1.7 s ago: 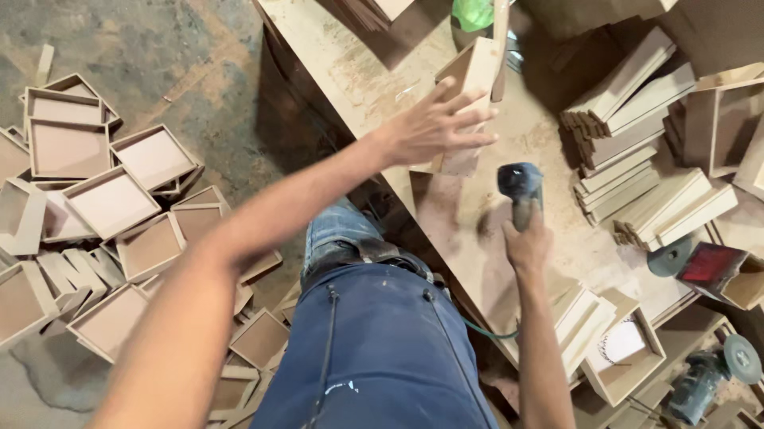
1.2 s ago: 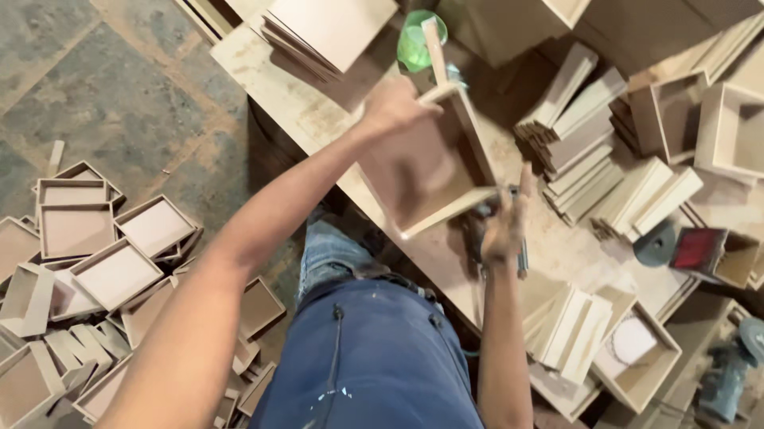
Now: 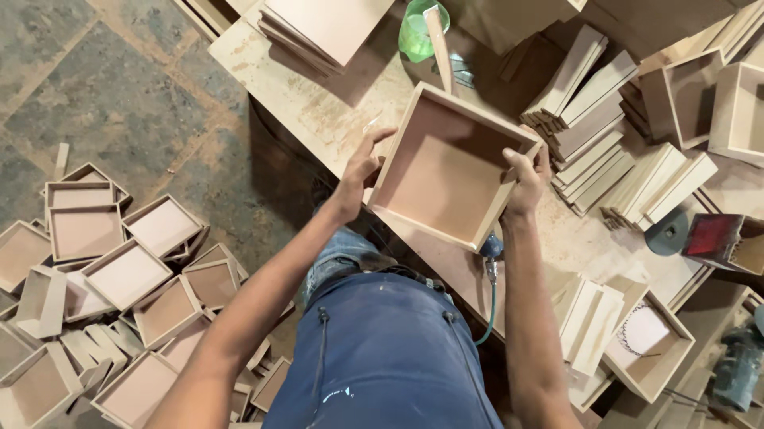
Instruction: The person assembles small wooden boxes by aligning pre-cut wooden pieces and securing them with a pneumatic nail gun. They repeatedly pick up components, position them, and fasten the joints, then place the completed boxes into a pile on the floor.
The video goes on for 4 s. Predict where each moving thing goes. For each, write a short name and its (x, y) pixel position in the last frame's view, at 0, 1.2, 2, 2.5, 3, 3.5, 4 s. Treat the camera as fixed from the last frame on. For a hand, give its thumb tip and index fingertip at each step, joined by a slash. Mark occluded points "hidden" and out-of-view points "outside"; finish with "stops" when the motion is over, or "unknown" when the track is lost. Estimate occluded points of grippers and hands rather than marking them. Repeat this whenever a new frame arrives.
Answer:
square open wooden box: (454, 166) (400, 184) (306, 238) (334, 315) (243, 379) (185, 376) (185, 376)
left hand: (380, 159)/(392, 127) (350, 175)/(334, 143) (275, 273)/(259, 257) (326, 324)/(326, 327) (255, 383)/(257, 393) (279, 355)/(279, 360) (351, 310)/(351, 309)
right hand: (510, 153)/(521, 131) (456, 195)/(455, 166) (354, 220)/(329, 190) (379, 253)/(383, 247) (396, 264)/(401, 256) (380, 260)/(388, 255) (378, 218)/(386, 216)

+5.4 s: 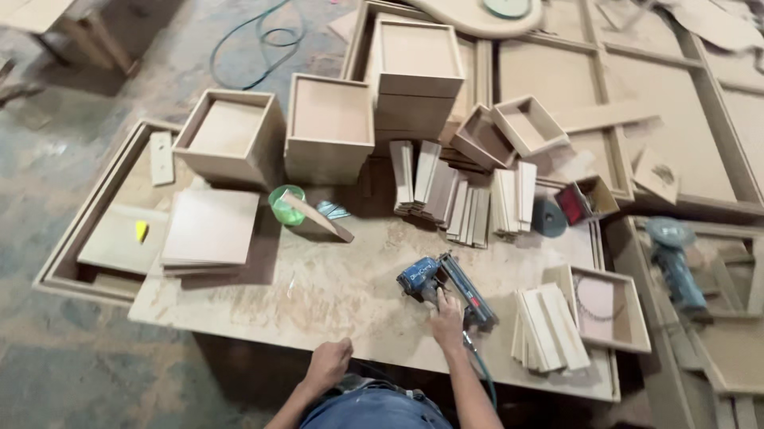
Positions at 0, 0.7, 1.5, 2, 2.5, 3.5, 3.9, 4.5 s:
wooden glue spreader stick: (318, 217) (318, 217) (318, 217) (312, 230) (330, 259) (351, 269) (348, 254) (339, 284)
pair of wide wooden slats: (561, 324) (539, 333) (349, 293) (224, 300) (245, 263) (256, 250) stops
left hand: (349, 347)/(345, 350) (335, 325)/(333, 330) (362, 286)/(362, 275) (258, 304)/(258, 299) (274, 268)/(275, 257) (280, 264)/(281, 246) (281, 266)/(281, 248) (282, 260)/(279, 246)
right hand: (427, 301)/(437, 283) (523, 356)/(536, 350) (366, 306)/(364, 292) (309, 243)/(304, 230) (315, 284)/(311, 252) (336, 282)/(331, 261) (338, 271)/(333, 250) (330, 292)/(318, 269)

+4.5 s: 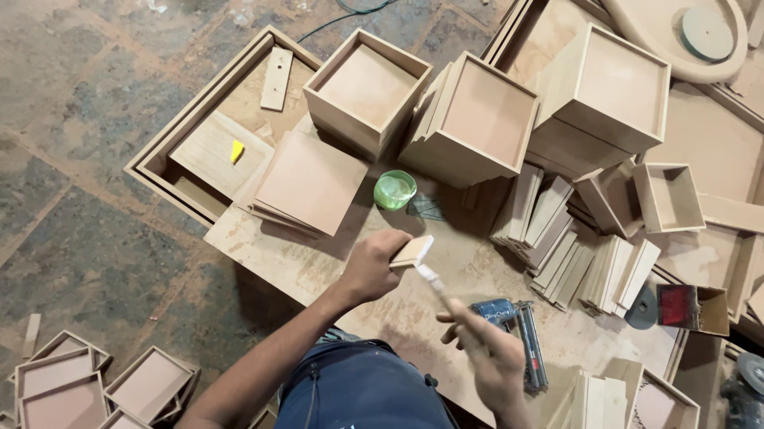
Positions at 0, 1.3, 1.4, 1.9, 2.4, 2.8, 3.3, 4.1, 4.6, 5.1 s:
wooden glue spreader stick: (449, 304) (442, 291) (455, 280) (463, 268) (422, 312) (480, 296) (490, 330) (527, 376) (548, 375) (521, 375)
pair of wide wooden slats: (407, 253) (392, 239) (394, 239) (384, 237) (382, 232) (376, 225) (388, 256) (409, 304) (394, 285) (398, 275)
left hand: (407, 259)/(408, 243) (363, 209)/(387, 214) (364, 210)/(387, 215) (356, 210)/(379, 213) (349, 208)/(373, 213) (388, 212)/(397, 194) (414, 273)/(412, 236) (413, 317)/(427, 296) (395, 292)/(410, 283) (404, 301)/(401, 301)
right hand: (460, 330)/(456, 300) (437, 315)/(447, 286) (446, 306)/(457, 277) (453, 300)/(465, 274) (430, 337)/(431, 311) (488, 307)/(483, 278) (498, 323)/(489, 312) (520, 375)/(528, 365) (538, 380)/(546, 370) (518, 371)/(523, 362)

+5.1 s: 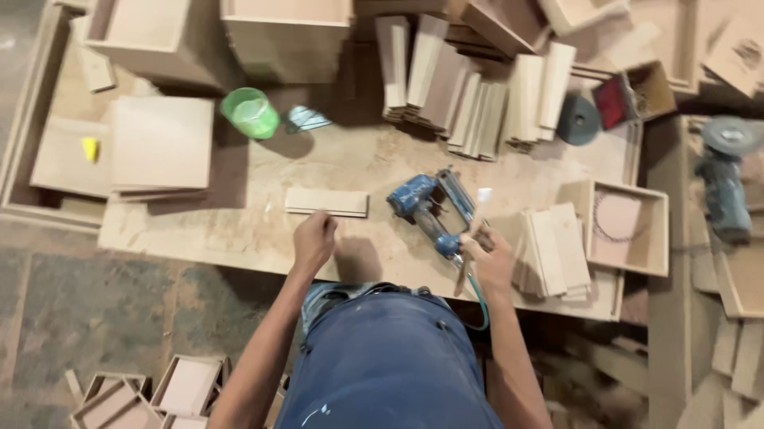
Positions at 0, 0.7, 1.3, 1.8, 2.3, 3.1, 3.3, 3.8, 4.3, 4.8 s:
wooden glue spreader stick: (473, 238) (473, 136) (513, 127) (495, 120) (477, 100) (476, 186) (468, 191) (435, 191) (457, 211) (447, 217)
pair of narrow wooden slats: hidden hidden hidden hidden (478, 96) (394, 144) (398, 176) (399, 189) (391, 192) (392, 204)
left hand: (334, 220)/(330, 222) (370, 235)/(352, 248) (306, 265)/(301, 286) (310, 234)/(308, 248) (315, 241)/(312, 250) (402, 161)/(401, 159) (393, 195)/(391, 188) (397, 210)/(396, 202) (391, 209)/(386, 194) (391, 216)/(389, 202)
right hand: (464, 237)/(471, 225) (441, 151)/(453, 144) (483, 138)/(514, 135) (481, 136)/(492, 136) (464, 120)/(478, 123) (471, 191)/(448, 180) (461, 201)/(451, 193) (424, 210)/(437, 170) (453, 235)/(463, 211) (451, 238)/(457, 218)

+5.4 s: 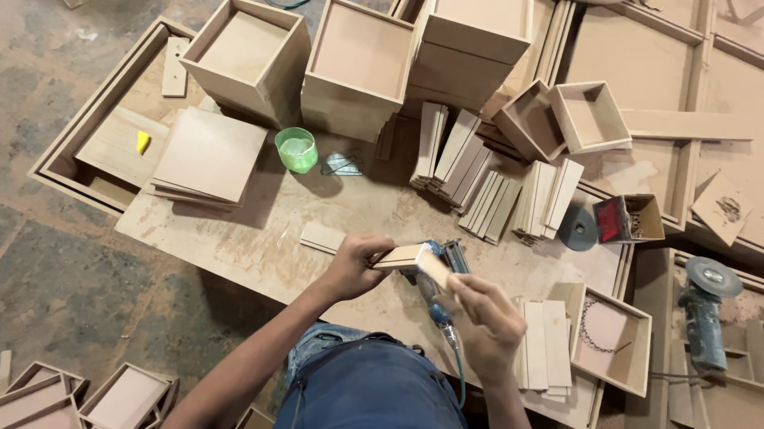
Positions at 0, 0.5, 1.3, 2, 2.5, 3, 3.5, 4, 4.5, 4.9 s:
wooden glue spreader stick: (444, 276) (438, 264) (450, 244) (431, 281) (422, 282) (404, 270) (324, 160) (343, 130) (348, 167) (360, 185)
pair of narrow wooden slats: (396, 257) (398, 260) (392, 252) (350, 227) (349, 229) (340, 231) (228, 265) (198, 290) (202, 228) (221, 209)
left hand: (393, 266)/(397, 255) (397, 270)/(401, 261) (387, 260)/(391, 250) (338, 197)/(344, 202) (307, 193)/(319, 203) (301, 198)/(311, 210) (178, 267)/(206, 254) (173, 284)/(183, 279) (176, 221)/(187, 216) (200, 200)/(211, 198)
right hand: (444, 297)/(451, 285) (438, 289)/(446, 269) (457, 271)/(463, 253) (439, 295)/(436, 265) (414, 295)/(428, 275) (395, 285)/(409, 263) (337, 169)/(327, 160) (325, 143)/(330, 144) (351, 163)/(352, 165) (362, 181)/(362, 185)

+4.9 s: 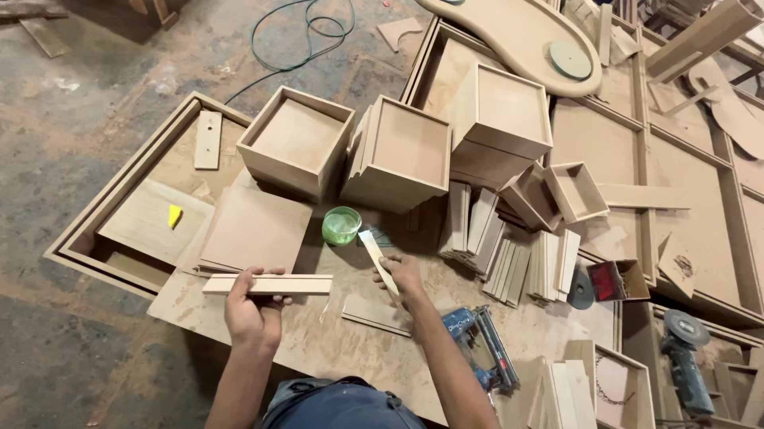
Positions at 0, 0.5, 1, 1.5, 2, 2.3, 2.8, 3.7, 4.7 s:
wooden glue spreader stick: (380, 262) (372, 293) (374, 279) (362, 320) (356, 295) (360, 292) (367, 245) (355, 248) (355, 248)
pair of narrow wooden slats: (267, 285) (292, 277) (293, 282) (287, 281) (309, 289) (309, 291) (295, 289) (305, 338) (365, 298)
left hand: (247, 275)/(258, 272) (275, 265)/(283, 265) (278, 270)/(284, 266) (274, 267)/(282, 264) (319, 287)/(328, 283) (323, 283)/(325, 286) (309, 288)/(308, 288) (302, 330)/(305, 330) (181, 279)/(171, 269)
right hand: (381, 259)/(378, 262) (381, 319)/(383, 295) (379, 308)/(385, 284) (372, 334)/(366, 316) (368, 317)/(369, 296) (371, 311)/(374, 292) (373, 259)/(377, 243) (376, 303)/(381, 290) (315, 310)/(318, 300)

